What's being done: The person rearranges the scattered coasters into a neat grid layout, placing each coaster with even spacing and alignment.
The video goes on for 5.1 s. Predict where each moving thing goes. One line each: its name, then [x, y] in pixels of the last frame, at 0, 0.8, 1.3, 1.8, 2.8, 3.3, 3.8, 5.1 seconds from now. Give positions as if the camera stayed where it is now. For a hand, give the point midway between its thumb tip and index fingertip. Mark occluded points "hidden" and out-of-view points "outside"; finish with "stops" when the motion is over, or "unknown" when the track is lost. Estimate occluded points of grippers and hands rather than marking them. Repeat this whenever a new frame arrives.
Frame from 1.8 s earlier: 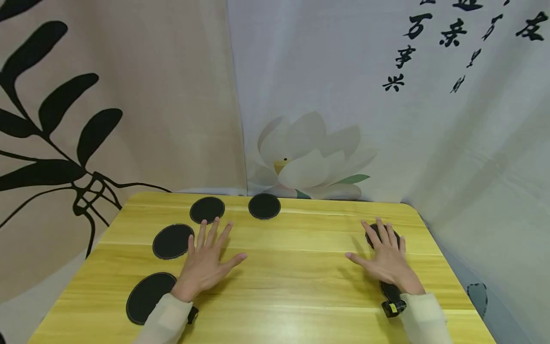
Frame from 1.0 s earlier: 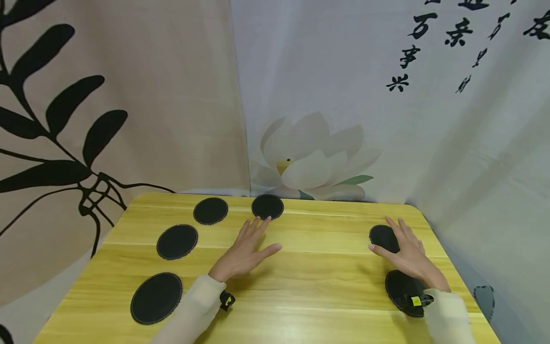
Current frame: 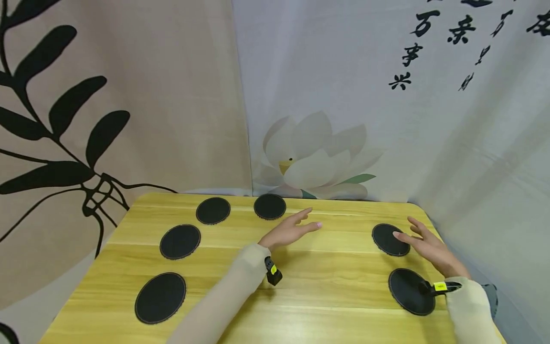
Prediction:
round black coaster: [391, 240] [391, 240] [391, 240] [391, 240] [391, 240] [392, 240] [391, 240] [371, 238]
left hand: [313, 215] [342, 214] [356, 220] [369, 227] [372, 236] unknown
right hand: [398, 225] [402, 229] [403, 234] [403, 237] [401, 241] [401, 240] [401, 238] [381, 235]

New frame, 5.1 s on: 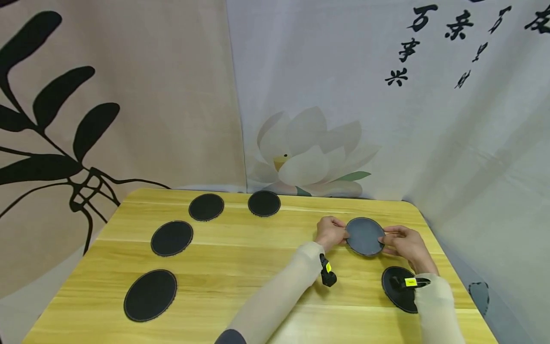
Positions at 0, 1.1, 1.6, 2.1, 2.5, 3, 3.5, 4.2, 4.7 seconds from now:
round black coaster: [365, 236] [347, 230] [338, 226] [327, 227] [316, 226] [302, 225] [288, 227] [273, 232] [263, 237]
left hand: [341, 231] [325, 226] [316, 222] [305, 223] [292, 222] [279, 222] [267, 223] [251, 226] [242, 231]
right hand: [375, 233] [358, 227] [350, 223] [339, 223] [327, 222] [313, 222] [299, 224] [284, 234] [276, 240]

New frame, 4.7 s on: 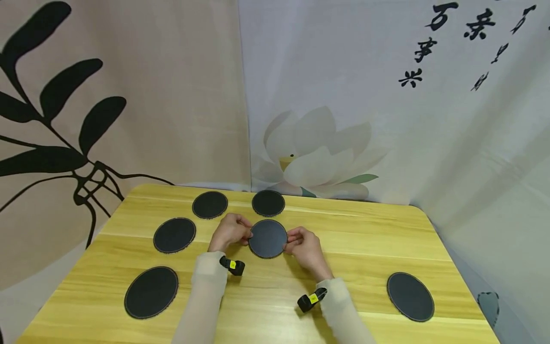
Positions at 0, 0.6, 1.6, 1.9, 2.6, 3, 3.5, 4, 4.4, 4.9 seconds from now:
left hand: [246, 231] [246, 233] [253, 227] [258, 226] [283, 225] [296, 230] [312, 239] [329, 251] [347, 263] [366, 273]
right hand: [280, 241] [279, 244] [281, 240] [291, 235] [312, 230] [321, 230] [332, 235] [355, 237] [374, 245] [402, 258]

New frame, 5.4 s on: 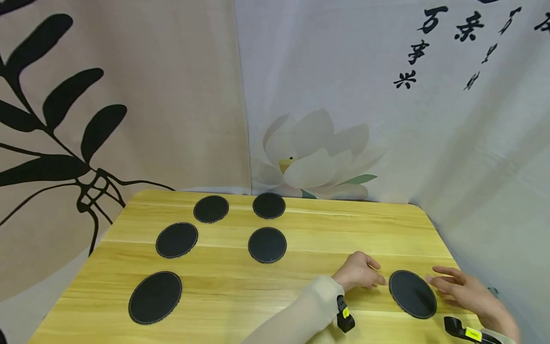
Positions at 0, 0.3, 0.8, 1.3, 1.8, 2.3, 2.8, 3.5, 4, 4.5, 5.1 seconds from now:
round black coaster: [412, 294] [412, 294] [412, 295] [411, 293] [404, 286] [397, 279] [385, 270] [364, 261] [351, 254] [339, 247] [327, 240]
left hand: [378, 277] [384, 281] [388, 286] [384, 284] [377, 277] [373, 270] [360, 261] [341, 252] [329, 246] [317, 240] [306, 235]
right hand: [425, 272] [424, 281] [419, 288] [420, 288] [416, 281] [409, 273] [396, 267] [374, 258] [362, 251] [349, 243] [337, 235]

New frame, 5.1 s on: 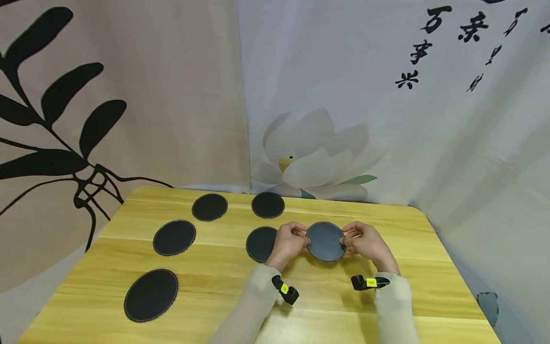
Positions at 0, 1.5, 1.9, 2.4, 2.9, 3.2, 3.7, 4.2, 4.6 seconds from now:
round black coaster: [326, 241] [305, 243] stops
left hand: [304, 235] [286, 235] [284, 236] [284, 237] [286, 233] [283, 226] [266, 215] [252, 203] [249, 199]
right hand: [335, 236] [317, 239] [316, 240] [314, 242] [313, 240] [311, 237] [307, 229] [297, 216] [289, 209]

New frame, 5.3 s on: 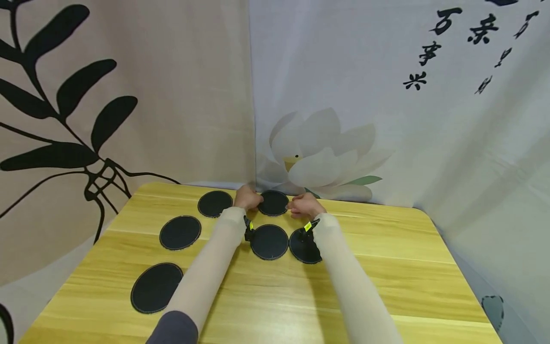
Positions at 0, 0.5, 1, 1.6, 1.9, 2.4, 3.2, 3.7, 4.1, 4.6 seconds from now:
round black coaster: [272, 204] [273, 203] [274, 203] [277, 205] [278, 206] [282, 210] [295, 219] [306, 226] [315, 230] [328, 236]
left hand: [254, 200] [254, 199] [254, 202] [258, 201] [259, 202] [263, 205] [274, 215] [285, 220] [294, 224] [308, 229]
right hand: [285, 202] [282, 205] [282, 203] [287, 204] [289, 205] [294, 209] [307, 217] [318, 224] [328, 230] [341, 236]

